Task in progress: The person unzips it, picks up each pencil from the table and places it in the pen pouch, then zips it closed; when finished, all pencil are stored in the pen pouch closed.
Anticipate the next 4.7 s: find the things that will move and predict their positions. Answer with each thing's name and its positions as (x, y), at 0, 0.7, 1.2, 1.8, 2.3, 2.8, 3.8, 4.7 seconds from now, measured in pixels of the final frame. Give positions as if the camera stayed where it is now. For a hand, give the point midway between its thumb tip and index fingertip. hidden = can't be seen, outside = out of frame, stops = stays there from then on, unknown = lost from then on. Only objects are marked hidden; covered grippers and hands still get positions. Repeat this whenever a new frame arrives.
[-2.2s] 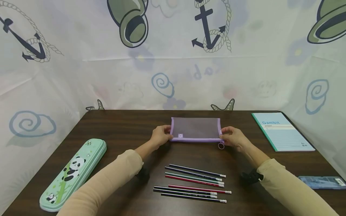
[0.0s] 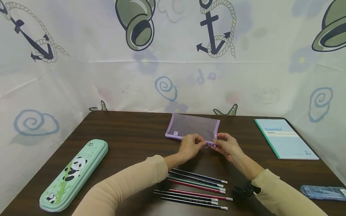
purple mesh zip pouch: (193, 128) (195, 129) (201, 129) (203, 128) (208, 129) (206, 130) stops
left hand: (200, 143) (193, 141) (182, 136) (174, 135) (170, 134) (171, 129) (175, 130) (175, 133)
right hand: (210, 138) (213, 138) (218, 138) (221, 136) (226, 136) (227, 136) (225, 133) (204, 142)

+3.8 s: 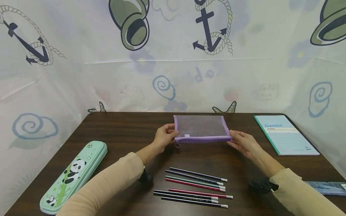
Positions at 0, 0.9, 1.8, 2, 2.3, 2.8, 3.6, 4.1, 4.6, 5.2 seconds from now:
purple mesh zip pouch: (201, 128) (202, 129) (202, 132) (204, 134) (204, 135) (202, 135) (199, 136) (195, 134) (193, 133) (191, 132)
left hand: (173, 129) (173, 132) (172, 134) (175, 132) (189, 140) (190, 139) (185, 134) (184, 132) stops
right hand: (224, 131) (203, 141) (203, 140) (204, 139) (203, 139) (201, 139) (200, 141) (201, 143) (195, 164) (195, 174)

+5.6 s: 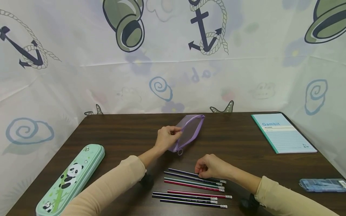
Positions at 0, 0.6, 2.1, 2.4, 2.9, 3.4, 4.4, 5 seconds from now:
purple mesh zip pouch: (187, 133) (186, 133) (185, 133) (188, 135) (191, 137) (188, 138) (195, 138) (190, 137)
dark striped pencil: (197, 175) (197, 176) (203, 150) (199, 142) (196, 140) (192, 145) hidden hidden
left hand: (177, 131) (176, 131) (177, 132) (181, 135) (186, 138) (186, 138) (188, 136) (183, 136)
right hand: (194, 175) (195, 176) (197, 148) (194, 140) (192, 137) (188, 137) (190, 140) (196, 176)

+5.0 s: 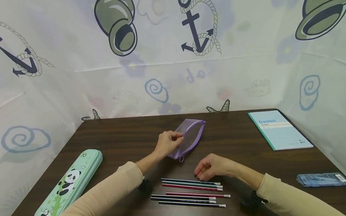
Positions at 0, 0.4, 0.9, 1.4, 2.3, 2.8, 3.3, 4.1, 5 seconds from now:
dark striped pencil: (191, 181) (190, 182) (189, 182) (188, 180) (194, 141) (186, 143) (187, 144) hidden hidden
right hand: (193, 177) (194, 183) (194, 184) (194, 181) (189, 143) (183, 140) (183, 140) (182, 142) (193, 185)

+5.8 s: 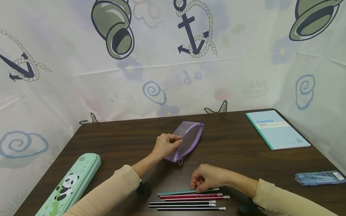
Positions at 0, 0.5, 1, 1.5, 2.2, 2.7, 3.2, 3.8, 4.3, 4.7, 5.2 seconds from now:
teal striped pencil: (189, 191) (187, 193) (186, 189) (192, 177) (199, 149) (190, 143) (185, 145) hidden hidden hidden hidden
right hand: (191, 191) (190, 191) (190, 188) (194, 181) (194, 151) (185, 142) (182, 141) (180, 142) (187, 163) (195, 191) (195, 195)

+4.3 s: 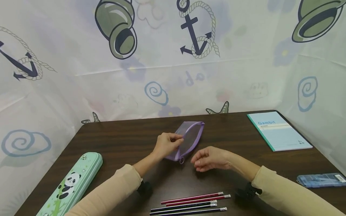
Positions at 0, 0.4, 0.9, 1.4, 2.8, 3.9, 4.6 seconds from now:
red striped pencil: (192, 198) (192, 198) (191, 198) (188, 197) (185, 190) (198, 147) (189, 145)
right hand: (189, 163) (197, 191) (197, 195) (195, 195) (194, 190) (193, 151) (184, 145)

